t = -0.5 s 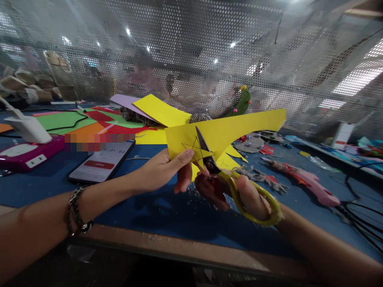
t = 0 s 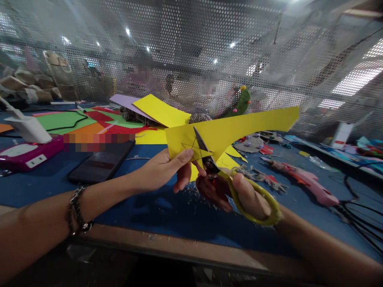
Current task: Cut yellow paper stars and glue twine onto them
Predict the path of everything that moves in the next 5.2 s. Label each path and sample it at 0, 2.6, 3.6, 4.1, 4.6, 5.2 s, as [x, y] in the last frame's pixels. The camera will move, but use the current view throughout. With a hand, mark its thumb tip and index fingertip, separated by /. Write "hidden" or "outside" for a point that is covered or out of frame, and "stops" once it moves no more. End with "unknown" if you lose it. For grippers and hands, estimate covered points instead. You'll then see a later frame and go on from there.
scissors with yellow and red handles: [223, 179] hidden [217, 173] [216, 170] stops
yellow paper piece with drawn star: [190, 151] [190, 153] [188, 149] [185, 146] [184, 149] [183, 148]
long yellow paper strip: [244, 126] [233, 123] [243, 121] [274, 132] [234, 133] [239, 134]
left hand: [196, 149]/[184, 184] [195, 150]/[197, 175] [191, 150]/[193, 172] [190, 144]/[191, 170] [192, 151]/[192, 175] [190, 150]/[190, 167]

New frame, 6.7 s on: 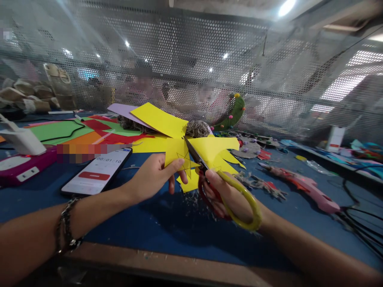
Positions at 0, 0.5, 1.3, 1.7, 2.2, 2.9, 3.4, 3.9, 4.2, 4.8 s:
scissors with yellow and red handles: [212, 176] [209, 180] [221, 179] [217, 166] [229, 158] [232, 158] [231, 158] [222, 159] [226, 165] [224, 164]
yellow paper piece with drawn star: [178, 155] [175, 143] [178, 159] [185, 160] [191, 180] [197, 166] [195, 166] [193, 147] [202, 180] [200, 173]
long yellow paper strip: [214, 149] [217, 160] stops
left hand: [185, 159]/[183, 179] [179, 149]/[170, 159] [183, 159]/[195, 170] [188, 165]/[199, 176] [192, 185]/[192, 194] [191, 177]/[193, 191] [187, 170]/[185, 186] [184, 158]/[186, 172] [194, 184]/[189, 202] [193, 176]/[188, 197]
right hand: [206, 169]/[212, 197] [204, 170]/[212, 198] [223, 164]/[222, 196] [211, 158]/[217, 185] [207, 161]/[212, 172] [206, 166]/[218, 171] [206, 167]/[217, 172] [222, 159]/[211, 172] [206, 178]/[200, 171] [207, 177]/[205, 176]

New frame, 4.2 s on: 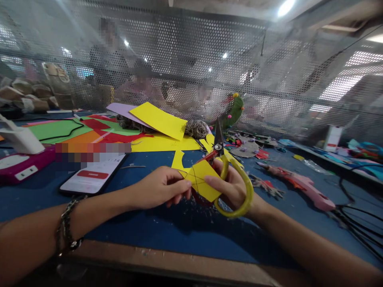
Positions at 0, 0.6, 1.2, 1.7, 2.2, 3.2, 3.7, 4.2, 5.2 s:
scissors with yellow and red handles: [223, 163] [222, 162] [225, 158] [222, 159] [203, 177] [207, 181] [212, 174] [217, 160] [207, 183]
yellow paper piece with drawn star: [200, 179] [198, 172] [192, 156] [178, 138] [172, 130] [186, 147] [191, 139] [205, 126] [186, 145]
left hand: [191, 182]/[186, 200] [191, 175]/[186, 195] [185, 163]/[187, 181] [174, 146]/[184, 161] [168, 140]/[178, 155] [179, 156]/[175, 174] [168, 145]/[169, 161] [141, 135]/[145, 135] [180, 153]/[183, 176]
right hand: [204, 176]/[198, 170] [204, 175]/[203, 175] [210, 160]/[210, 170] [207, 176]/[203, 172] [204, 194]/[197, 183] [205, 192]/[205, 196] [208, 176]/[211, 192] [218, 159]/[215, 186] [211, 194]/[201, 197]

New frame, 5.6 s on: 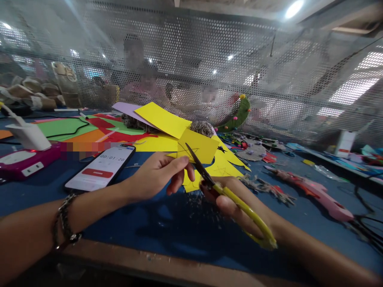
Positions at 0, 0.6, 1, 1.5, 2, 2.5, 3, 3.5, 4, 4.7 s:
yellow paper piece with drawn star: [196, 149] [198, 155] [199, 156] [200, 157] [200, 149] [197, 152] stops
left hand: [188, 159]/[192, 181] [191, 163]/[194, 189] [192, 164]/[198, 189] [184, 152]/[184, 180] [188, 153]/[184, 172] [192, 165]/[188, 184] [192, 165]/[189, 189] [194, 163]/[197, 193] [197, 167]/[208, 201] [196, 165]/[191, 198]
right hand: [219, 200]/[222, 205] [219, 204]/[206, 199] [221, 209]/[213, 204] [222, 206]/[219, 205] [225, 198]/[212, 198] [234, 206]/[210, 203] [231, 204]/[211, 204] [241, 210]/[219, 208] [245, 206]/[201, 208] [237, 199]/[218, 208]

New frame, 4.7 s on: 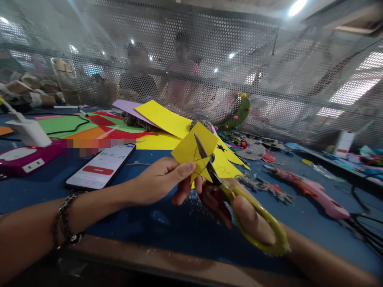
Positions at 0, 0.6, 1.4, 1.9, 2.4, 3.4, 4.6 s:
scissors with yellow and red handles: [224, 189] [221, 185] [221, 179] [217, 183] [218, 185] [219, 184] hidden
yellow paper piece with drawn star: [195, 151] [193, 151] [192, 138] [185, 142] [189, 148] [187, 147] [180, 137]
left hand: [197, 163]/[192, 195] [195, 160]/[195, 190] [178, 136]/[177, 147] [181, 141]/[179, 154] [185, 147]/[180, 159] [185, 147]/[180, 159] [177, 138]/[177, 146]
right hand: [237, 196]/[217, 205] [228, 189]/[219, 207] [216, 177]/[221, 201] [221, 189]/[219, 203] [233, 202]/[213, 201] [225, 192]/[222, 203] unknown

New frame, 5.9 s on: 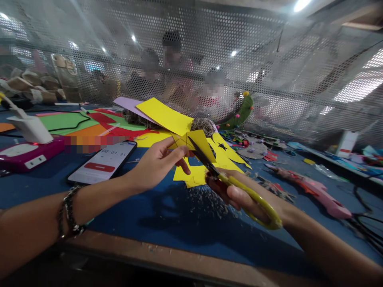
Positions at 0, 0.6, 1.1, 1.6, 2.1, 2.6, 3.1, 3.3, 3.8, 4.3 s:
scissors with yellow and red handles: [223, 179] [222, 179] [227, 168] [226, 167] [221, 178] [221, 178] [221, 178] [222, 178] [224, 181] [223, 181]
yellow paper piece with drawn star: [190, 143] [189, 144] [200, 133] [201, 134] [193, 142] [194, 143] [194, 143] [194, 143] [194, 147] [192, 147]
left hand: [188, 146]/[195, 148] [189, 147]/[190, 153] [151, 133]/[146, 142] [148, 126]/[148, 130] [191, 147]/[185, 157] [188, 148]/[182, 165] [188, 148]/[182, 161] [189, 148]/[183, 163] [187, 151]/[179, 165] [188, 148]/[180, 161]
right hand: [229, 190]/[219, 195] [219, 189]/[218, 192] [228, 167]/[229, 189] [230, 168]/[225, 188] [224, 180]/[222, 199] [227, 181]/[226, 209] [225, 184]/[224, 205] [228, 184]/[225, 205] [229, 193]/[225, 199] [223, 190]/[227, 199]

